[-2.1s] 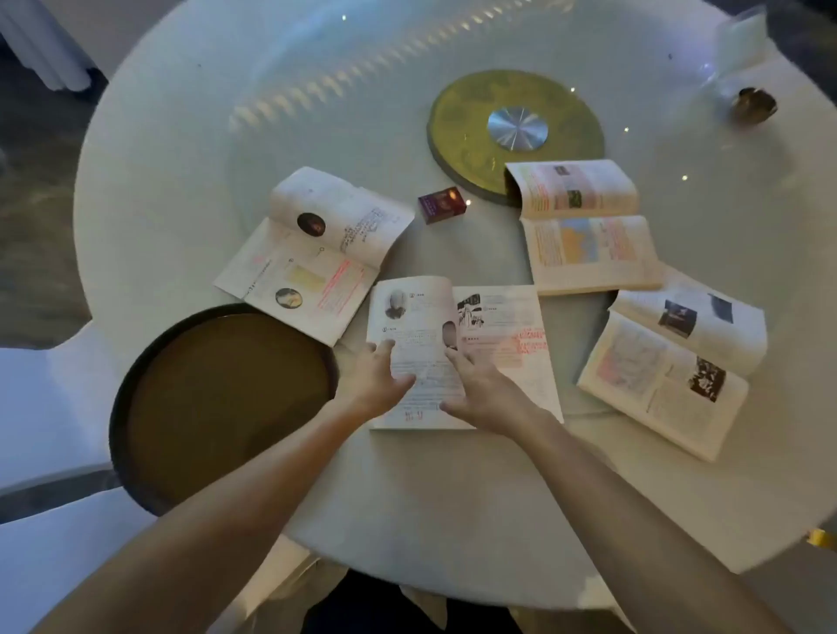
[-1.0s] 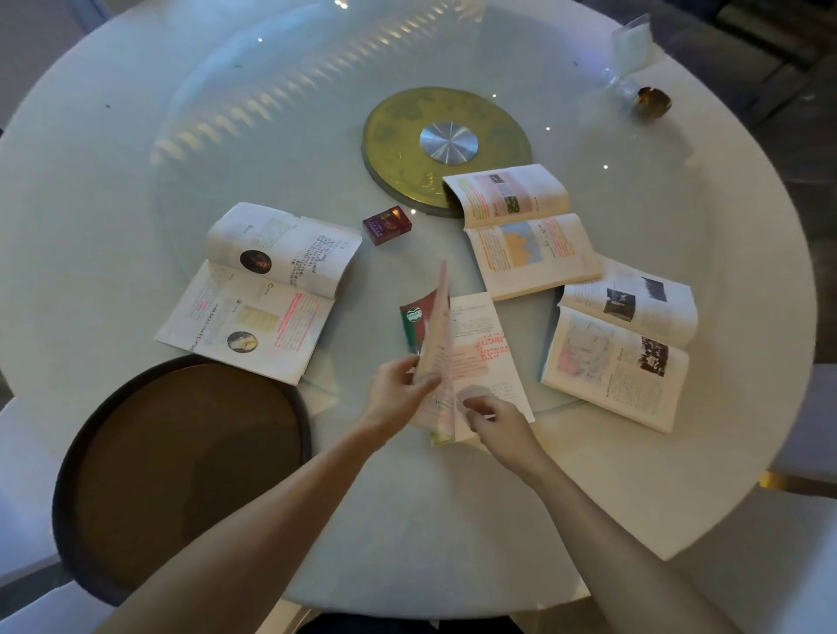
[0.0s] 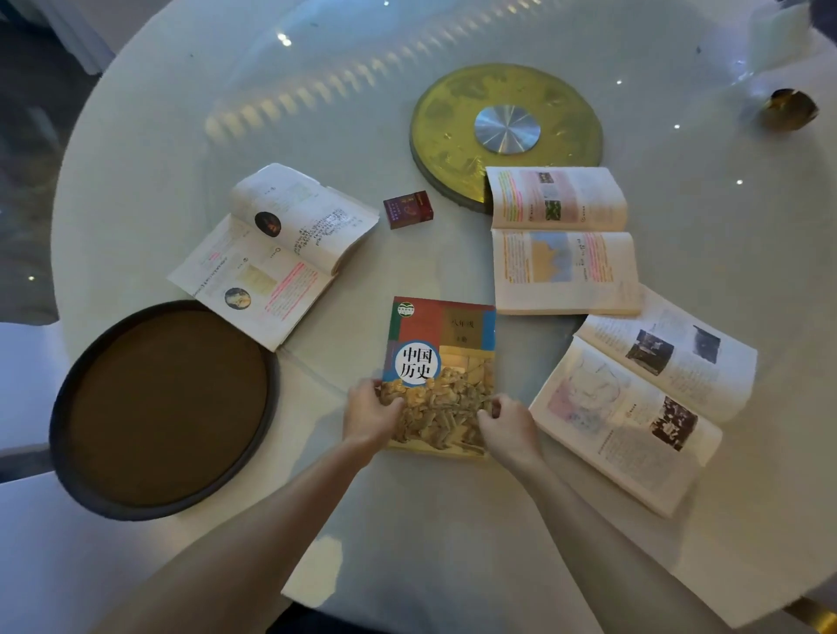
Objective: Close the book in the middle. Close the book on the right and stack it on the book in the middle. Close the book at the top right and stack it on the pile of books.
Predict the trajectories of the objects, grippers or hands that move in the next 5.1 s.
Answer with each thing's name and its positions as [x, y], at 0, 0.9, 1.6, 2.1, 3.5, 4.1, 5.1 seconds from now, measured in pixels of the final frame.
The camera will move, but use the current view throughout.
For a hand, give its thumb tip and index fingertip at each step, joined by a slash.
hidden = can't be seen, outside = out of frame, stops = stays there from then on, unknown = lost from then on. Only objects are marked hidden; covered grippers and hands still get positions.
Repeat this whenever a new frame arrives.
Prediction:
Chinese history textbook with golden relief cover: [438, 376] [413, 365] [413, 365] [413, 365] [413, 365] hidden hidden
beige world history book: [649, 395] [637, 391] [632, 432] [610, 425] [494, 398] [430, 379] [430, 384]
left hand: [402, 401]/[386, 389] [561, 406]/[540, 400] [573, 392]/[563, 405] [582, 437]/[574, 451] [450, 372]/[459, 374] [375, 381]/[383, 384] [512, 270]/[509, 279]
right hand: [483, 411]/[486, 410] [665, 476]/[675, 484] [734, 514]/[732, 506] [707, 454]/[708, 456] [543, 416]/[538, 425] [476, 391]/[485, 392] [611, 293]/[634, 298]

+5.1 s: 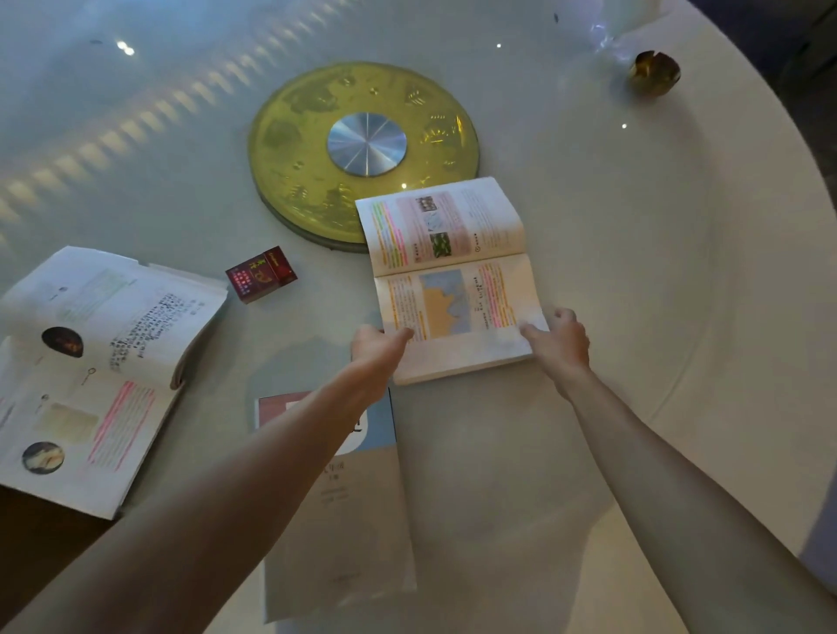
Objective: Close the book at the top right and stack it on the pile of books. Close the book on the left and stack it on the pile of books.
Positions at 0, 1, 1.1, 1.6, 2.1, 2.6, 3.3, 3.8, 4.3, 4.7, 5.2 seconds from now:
Chinese history textbook with horse chariot cover: [452, 277] [505, 445] [519, 461] [525, 445] [510, 434] [539, 480] [419, 471] [330, 512] [326, 512] [314, 508] [314, 508]
world history textbook with battleship cover and pink back: [94, 373] [94, 373] [94, 373] [94, 373] [94, 373] [94, 373] [94, 373] [94, 373] [94, 373] [94, 373] [115, 366]
left hand: [406, 327]/[405, 337] [407, 441]/[405, 441] [420, 438]/[423, 439] [456, 399]/[450, 399] [482, 477]/[472, 482] [486, 464]/[478, 461] [343, 451]/[345, 446] [264, 523]/[266, 492] [258, 512]/[266, 492] [80, 449]/[75, 429] outside
right hand: [521, 325]/[547, 319] [619, 496]/[601, 489] [652, 511]/[620, 495] [611, 462]/[595, 439] [555, 395]/[557, 367] [582, 501]/[601, 514] [470, 478]/[463, 486] [397, 513]/[407, 523] [394, 502]/[402, 507] [226, 446]/[244, 432] [85, 506]/[116, 503]

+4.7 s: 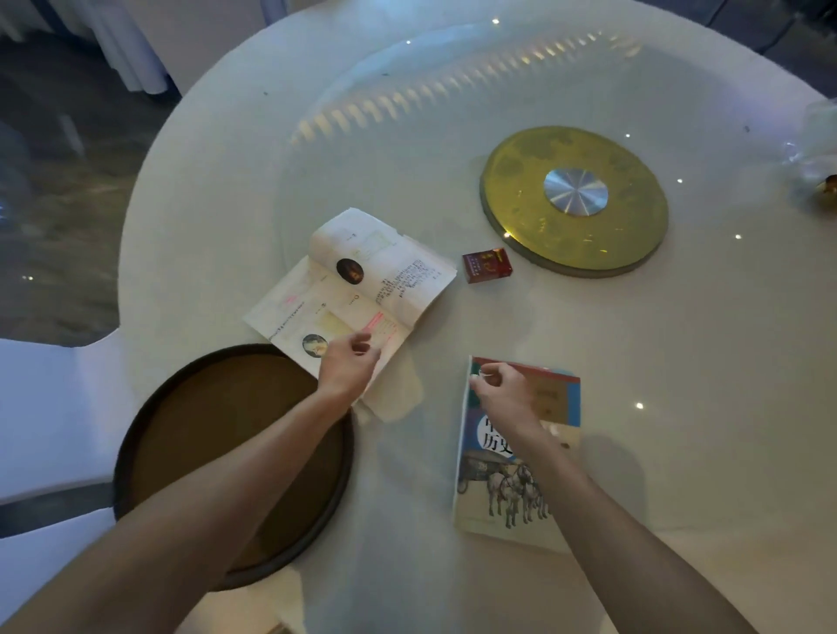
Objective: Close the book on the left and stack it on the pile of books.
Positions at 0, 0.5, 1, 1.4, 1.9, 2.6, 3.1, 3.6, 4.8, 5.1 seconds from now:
world history textbook with battleship cover and pink back: [353, 295] [358, 299] [369, 299] [381, 327] [389, 357] [384, 330] [380, 334] [384, 321] [523, 456] [524, 458]
left hand: [369, 342]/[358, 329] [274, 319]/[256, 303] [281, 318]/[280, 322] [313, 385]/[314, 385] [309, 389]/[320, 412] [367, 376]/[360, 352] [391, 386]/[387, 347] [389, 323]/[393, 315] [470, 447]/[462, 435] [472, 460]/[480, 455]
right hand: [466, 374]/[471, 371] [352, 384]/[358, 393] [383, 389]/[383, 383] [447, 403]/[441, 391] [482, 390]/[479, 382] [436, 322]/[438, 323] [436, 337]/[439, 347] [467, 319]/[465, 326] [578, 474]/[579, 477] [578, 481]/[584, 504]

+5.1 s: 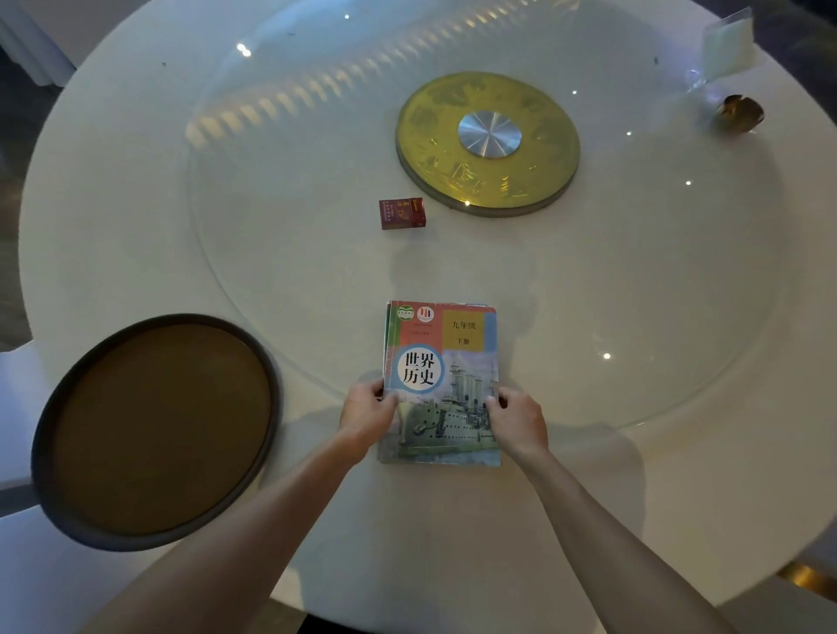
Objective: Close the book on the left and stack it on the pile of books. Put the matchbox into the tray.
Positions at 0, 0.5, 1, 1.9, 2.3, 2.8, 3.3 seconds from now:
world history textbook with battleship cover and pink back: [441, 386] [447, 379] [453, 338] [442, 329] stops
small red matchbox: [403, 213] [403, 213] [403, 213] [403, 212] [376, 233] [236, 334] [177, 424]
left hand: [391, 394]/[401, 390] [393, 384]/[409, 374] [407, 342]/[417, 338] [390, 222]/[392, 214] [353, 237]/[351, 245] [216, 354]/[212, 359] [152, 449]/[146, 451]
right hand: [494, 401]/[497, 418] [499, 398]/[504, 414] [501, 362]/[503, 378] [415, 216]/[411, 213] [387, 226]/[393, 228] [243, 317]/[247, 315] [177, 402]/[187, 391]

